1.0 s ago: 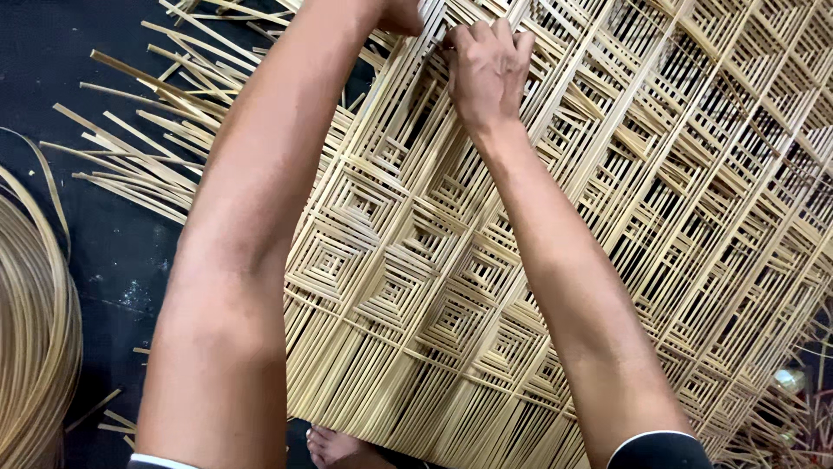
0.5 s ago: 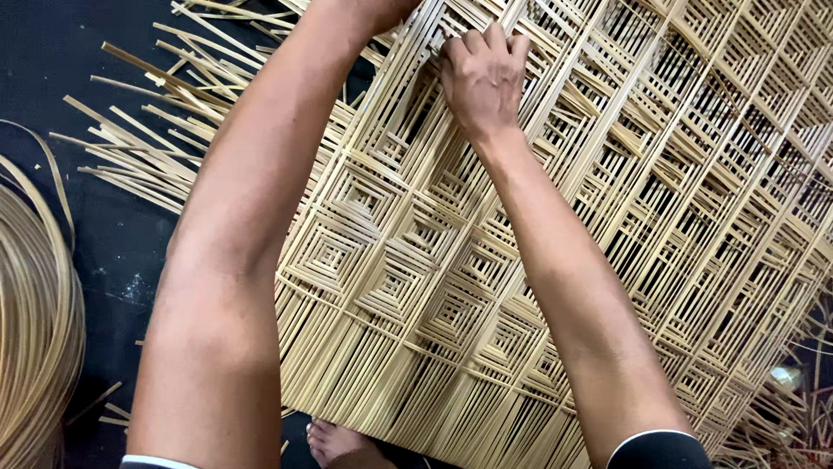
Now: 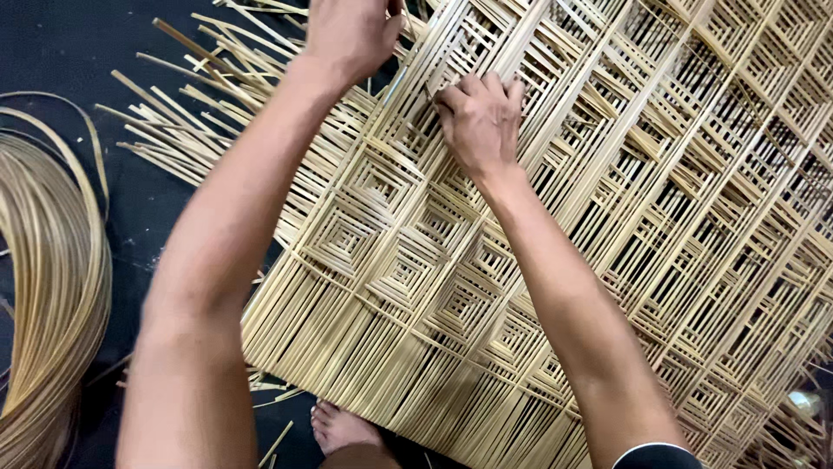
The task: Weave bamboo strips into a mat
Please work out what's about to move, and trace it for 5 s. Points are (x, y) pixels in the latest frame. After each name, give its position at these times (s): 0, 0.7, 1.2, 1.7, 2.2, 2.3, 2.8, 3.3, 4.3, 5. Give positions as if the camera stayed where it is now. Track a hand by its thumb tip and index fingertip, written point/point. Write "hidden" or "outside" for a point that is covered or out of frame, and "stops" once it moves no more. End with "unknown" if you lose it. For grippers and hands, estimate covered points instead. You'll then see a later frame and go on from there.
thin bamboo weaving strip: (414, 76) (412, 103) (401, 98) (392, 94) (392, 88) (386, 85) (378, 84) (379, 88) (585, 205) (657, 247)
right hand: (433, 98)/(442, 92) (432, 106)/(435, 107) (422, 101)/(431, 105) (493, 153)/(504, 121) (542, 181)/(578, 149) (531, 200)/(568, 162) (610, 205)/(639, 172) (667, 215)/(700, 191) (716, 306)/(695, 288) (737, 270)/(729, 246)

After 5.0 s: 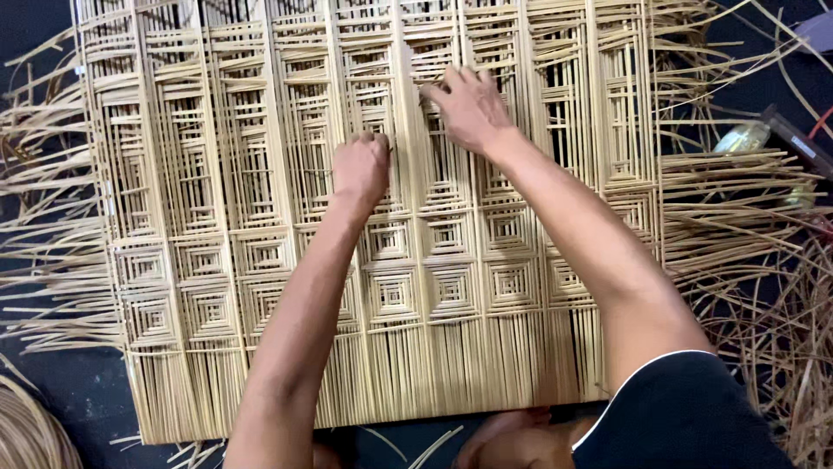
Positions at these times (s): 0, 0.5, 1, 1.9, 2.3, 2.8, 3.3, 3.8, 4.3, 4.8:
thin bamboo weaving strip: (377, 141) (393, 125) (446, 130) (511, 109) (511, 121) (515, 131) (539, 101) (577, 94) (581, 100) (574, 101)
left hand: (368, 159)/(382, 154) (392, 146)/(388, 112) (447, 137)/(449, 133) (511, 112)/(514, 99) (508, 126)/(511, 120) (510, 134)/(517, 137) (524, 80)/(523, 60) (573, 93)/(575, 88) (568, 104)/(581, 90) (566, 100)/(578, 87)
right hand: (450, 104)/(429, 91) (446, 137)/(455, 140) (513, 88)/(499, 80) (536, 122)/(537, 134) (578, 78)/(565, 68) (560, 77)/(555, 81) (590, 117)/(576, 123) (641, 75)/(622, 73) (617, 72)/(612, 43) (616, 66)/(607, 52)

